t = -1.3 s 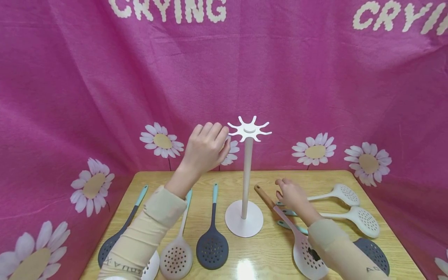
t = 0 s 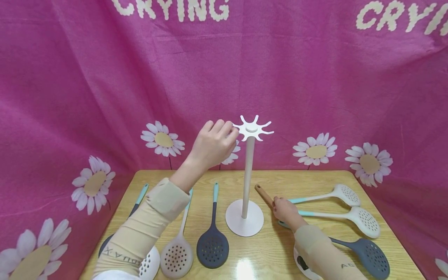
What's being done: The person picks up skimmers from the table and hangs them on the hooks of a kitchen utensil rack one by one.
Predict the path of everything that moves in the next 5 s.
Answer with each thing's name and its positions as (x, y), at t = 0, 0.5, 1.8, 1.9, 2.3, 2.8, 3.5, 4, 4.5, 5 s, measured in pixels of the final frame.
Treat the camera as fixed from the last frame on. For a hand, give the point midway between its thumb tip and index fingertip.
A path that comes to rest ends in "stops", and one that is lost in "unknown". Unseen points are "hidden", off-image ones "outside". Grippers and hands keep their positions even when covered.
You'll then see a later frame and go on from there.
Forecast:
white skimmer with wooden handle: (292, 227) (292, 228) (297, 210) (298, 206) (299, 193) (295, 176) (288, 162) (283, 158) (281, 158) (278, 158)
right hand: (276, 204) (276, 205) (281, 188) (283, 184) (287, 172) (288, 157) (281, 146) (277, 144) (275, 144) (273, 145)

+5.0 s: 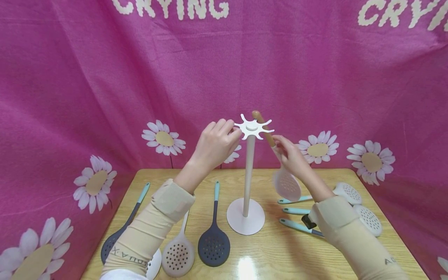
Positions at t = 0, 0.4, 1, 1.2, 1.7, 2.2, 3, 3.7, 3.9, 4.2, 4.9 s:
white skimmer with wooden handle: (279, 157) (272, 159) (263, 162) (261, 162) (257, 163) stops
right hand: (274, 144) (270, 145) (264, 148) (262, 148) (258, 148) (257, 148) (259, 148) (273, 163) (279, 168) (286, 174) (296, 194)

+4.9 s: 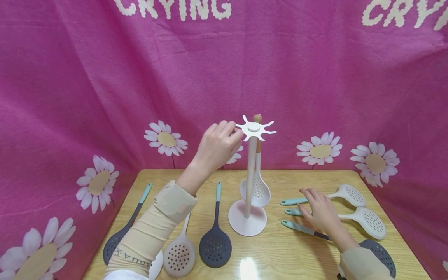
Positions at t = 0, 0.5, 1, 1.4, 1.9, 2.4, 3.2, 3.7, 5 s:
dark gray skimmer with teal handle: (337, 241) (337, 241) (338, 241) (338, 241) (338, 241) (338, 241) (331, 235) (330, 222) (317, 178)
right hand: (299, 195) (298, 211) (300, 220) (301, 224) (301, 226) (302, 226) (299, 217) (300, 203) (300, 160)

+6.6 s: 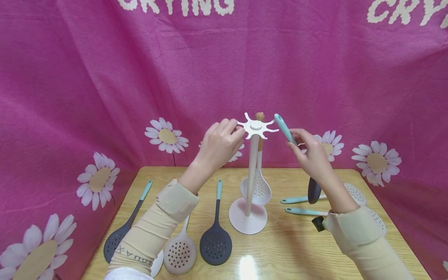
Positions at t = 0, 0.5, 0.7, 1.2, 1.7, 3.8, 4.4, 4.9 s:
dark gray skimmer with teal handle: (302, 156) (299, 157) (297, 158) (292, 159) (287, 161) (274, 163) stops
right hand: (288, 139) (286, 139) (284, 140) (280, 141) (277, 143) (268, 146) (268, 146) (272, 143)

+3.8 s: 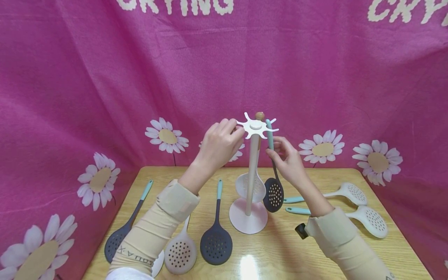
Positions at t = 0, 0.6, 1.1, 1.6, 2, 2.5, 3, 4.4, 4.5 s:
right hand: (268, 146) (268, 146) (272, 143) (282, 144) (290, 154) (303, 169) (308, 190) (315, 212) (315, 212)

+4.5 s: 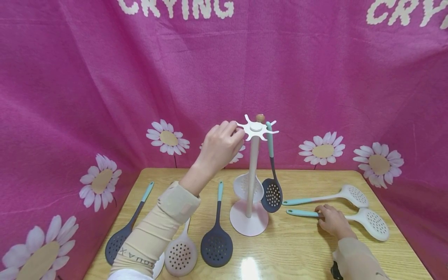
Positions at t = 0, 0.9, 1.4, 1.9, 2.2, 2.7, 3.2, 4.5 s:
white skimmer with teal handle: (339, 217) (340, 215) (340, 209) (335, 195) (331, 188) (324, 180) (316, 172) (300, 173)
right hand: (316, 213) (317, 211) (320, 200) (319, 183) (316, 175) (312, 164) (309, 159) (293, 161)

